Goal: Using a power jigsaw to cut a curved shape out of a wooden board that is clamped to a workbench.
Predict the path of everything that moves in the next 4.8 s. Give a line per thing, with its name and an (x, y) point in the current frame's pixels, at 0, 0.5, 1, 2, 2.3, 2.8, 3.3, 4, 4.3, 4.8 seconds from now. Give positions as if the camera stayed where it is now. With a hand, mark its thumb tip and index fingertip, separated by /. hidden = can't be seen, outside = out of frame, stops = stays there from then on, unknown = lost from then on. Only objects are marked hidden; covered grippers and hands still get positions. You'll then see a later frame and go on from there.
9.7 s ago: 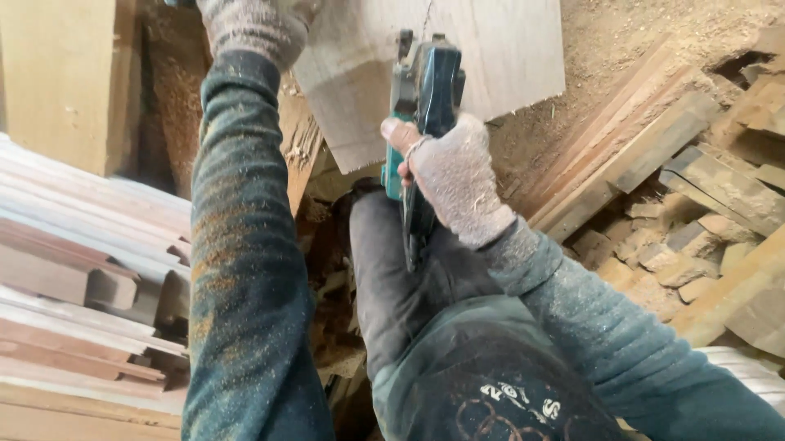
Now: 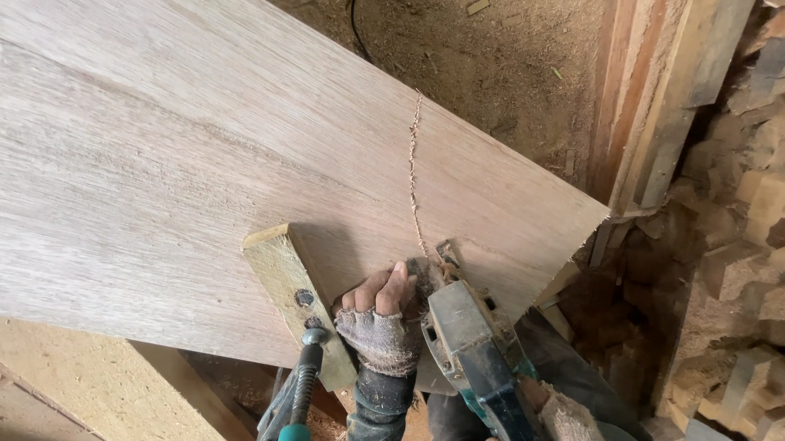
teal and gray power jigsaw: hidden hidden (472, 337) (467, 418) (464, 420) (469, 382) (464, 357) (460, 349) stops
left hand: (411, 277)/(400, 266) (409, 277)/(401, 262) (414, 269)/(403, 257) (383, 402)/(367, 392) (376, 417)/(375, 428) (396, 228)/(385, 207) (387, 271)/(377, 252) (393, 277)/(387, 273) (395, 274)/(390, 266) (389, 270)/(378, 266)

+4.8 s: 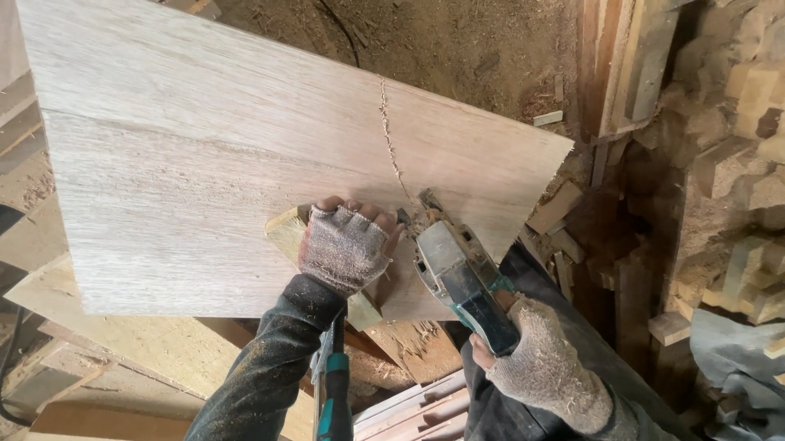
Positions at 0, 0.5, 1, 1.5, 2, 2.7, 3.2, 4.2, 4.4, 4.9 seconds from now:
teal and gray power jigsaw: (461, 277) (461, 274) (460, 273) (459, 269) (455, 269) (454, 270) (449, 268) (446, 266) stops
left hand: (395, 226)/(385, 225) (394, 224)/(385, 222) (392, 222)/(388, 213) (389, 219)/(385, 213) (388, 218)/(383, 212) (388, 211)/(385, 211) (390, 207)/(385, 204) (389, 205)/(384, 197) (390, 201)/(383, 195) (385, 203)/(381, 191)
right hand: (477, 341)/(495, 339) (475, 340)/(492, 333) (474, 339)/(488, 319) (470, 331)/(487, 327) (468, 333)/(488, 331) (464, 334)/(480, 329) (459, 331)/(477, 334) (455, 331)/(473, 334) (453, 331)/(470, 331) (450, 328)/(458, 319)

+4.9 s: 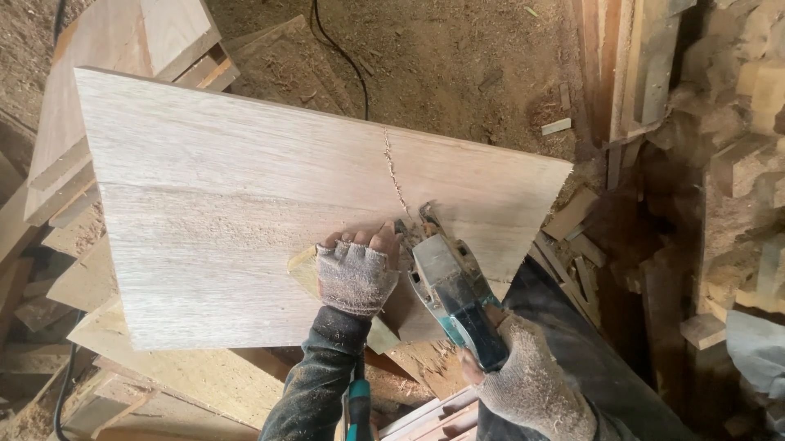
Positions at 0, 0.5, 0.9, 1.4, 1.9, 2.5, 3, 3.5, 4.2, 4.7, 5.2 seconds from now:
teal and gray power jigsaw: (453, 290) (452, 289) (451, 286) (450, 282) (449, 283) (445, 280) (444, 277) (442, 272) (441, 271) (439, 267) (438, 264)
left hand: (395, 237)/(391, 227) (395, 232)/(389, 224) (392, 231)/(389, 219) (385, 232)/(388, 216) (390, 226)/(386, 216) (389, 220)/(384, 211) (386, 219)/(381, 209) (380, 218)/(380, 204) (383, 212)/(379, 202) (380, 207)/(376, 198) (376, 208)/(374, 195)
right hand: (462, 353)/(469, 344) (460, 352)/(474, 350) (457, 353)/(472, 345) (455, 351)/(470, 336) (451, 354)/(461, 332) (454, 354)/(473, 325) (451, 350)/(471, 326) (445, 344)/(459, 321) (445, 346)/(461, 317) (443, 341)/(453, 318) (441, 336)/(447, 315)

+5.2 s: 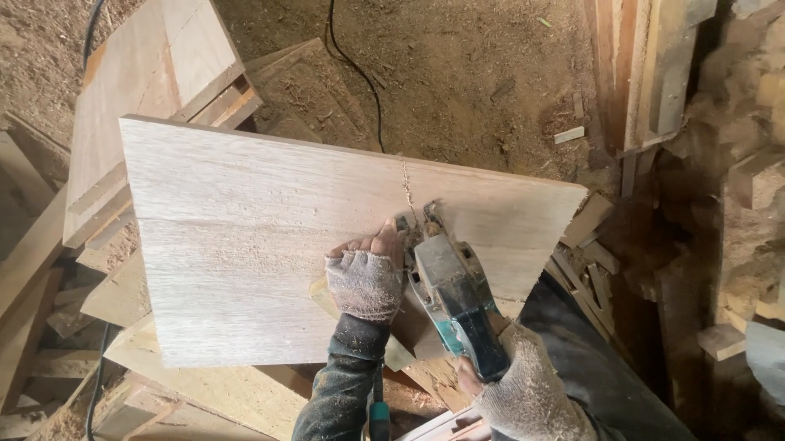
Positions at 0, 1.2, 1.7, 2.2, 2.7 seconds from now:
left hand: (392, 237)/(391, 226) (395, 228)/(390, 220) (391, 224)/(388, 217) (380, 219)/(384, 218) (393, 218)/(386, 211)
right hand: (457, 365)/(462, 343) (453, 368)/(463, 337) (450, 365)/(465, 331) (454, 350)/(467, 322) (462, 351)/(485, 322)

